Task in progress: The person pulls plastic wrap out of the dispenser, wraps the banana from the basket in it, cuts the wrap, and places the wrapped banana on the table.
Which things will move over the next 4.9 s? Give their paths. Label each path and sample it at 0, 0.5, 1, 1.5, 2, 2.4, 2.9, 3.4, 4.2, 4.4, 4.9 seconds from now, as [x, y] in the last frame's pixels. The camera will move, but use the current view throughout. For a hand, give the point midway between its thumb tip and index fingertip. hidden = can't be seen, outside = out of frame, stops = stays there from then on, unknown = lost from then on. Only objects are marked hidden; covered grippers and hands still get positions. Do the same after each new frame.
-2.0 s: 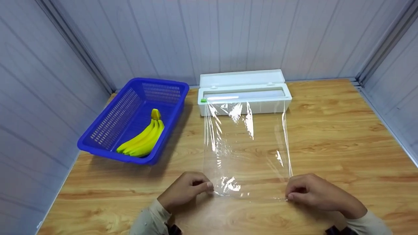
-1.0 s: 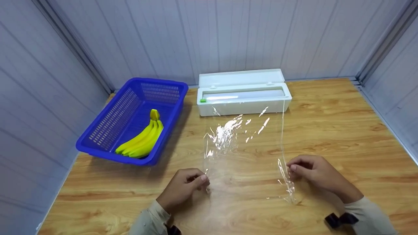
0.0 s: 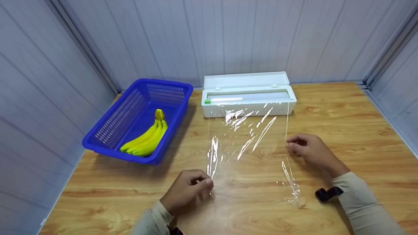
left hand: [210, 183] [212, 185] [210, 185] [210, 182] [213, 187] [210, 181] [209, 180] [211, 183] [210, 175] [209, 173] [204, 164]

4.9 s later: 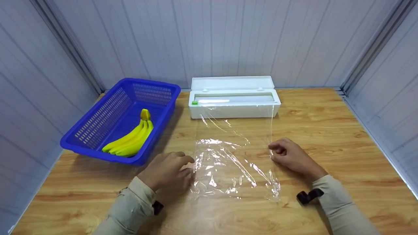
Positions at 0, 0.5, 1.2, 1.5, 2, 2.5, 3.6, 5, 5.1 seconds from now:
left hand: [190, 165] [183, 158] [174, 142] [164, 134] [149, 128] [147, 130] [135, 130] [133, 116] [134, 116]

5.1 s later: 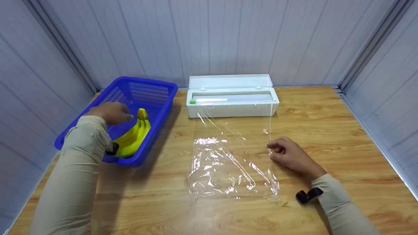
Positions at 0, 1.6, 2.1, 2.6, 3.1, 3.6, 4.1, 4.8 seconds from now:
bunch of yellow bananas: [131, 139] hidden hidden hidden [126, 134] [131, 132] [130, 128] [127, 123]

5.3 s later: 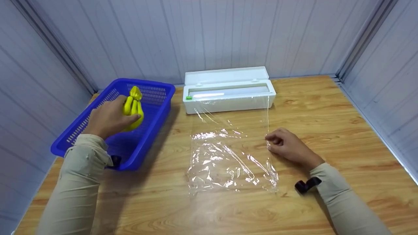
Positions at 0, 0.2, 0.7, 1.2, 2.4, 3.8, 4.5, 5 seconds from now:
bunch of yellow bananas: [124, 116] [124, 112] [125, 108] [129, 105] [156, 108] [206, 127] [220, 137] [225, 140]
left hand: [132, 111] [131, 109] [131, 105] [136, 101] [168, 104] [221, 130] [235, 139] [240, 142]

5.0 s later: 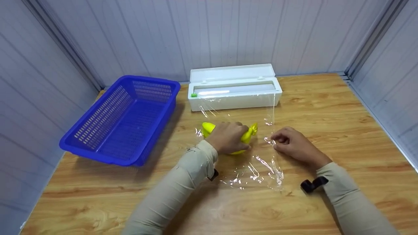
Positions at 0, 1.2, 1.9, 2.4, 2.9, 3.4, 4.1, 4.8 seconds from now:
left hand: [245, 140] [252, 144] [254, 137] [248, 138] [249, 138] [245, 136] [231, 143] [225, 153]

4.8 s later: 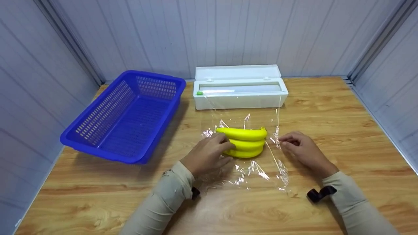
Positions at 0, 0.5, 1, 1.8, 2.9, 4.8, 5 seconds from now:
sheet of clear plastic wrap: [240, 144] [240, 144] [240, 144] [241, 143] [241, 140] [241, 130] [241, 130]
left hand: [232, 153] [224, 171] [226, 187] [220, 189] [221, 179] [220, 147] [219, 146]
right hand: [279, 140] [280, 147] [272, 168] [274, 200] [275, 177] [287, 153] [285, 150]

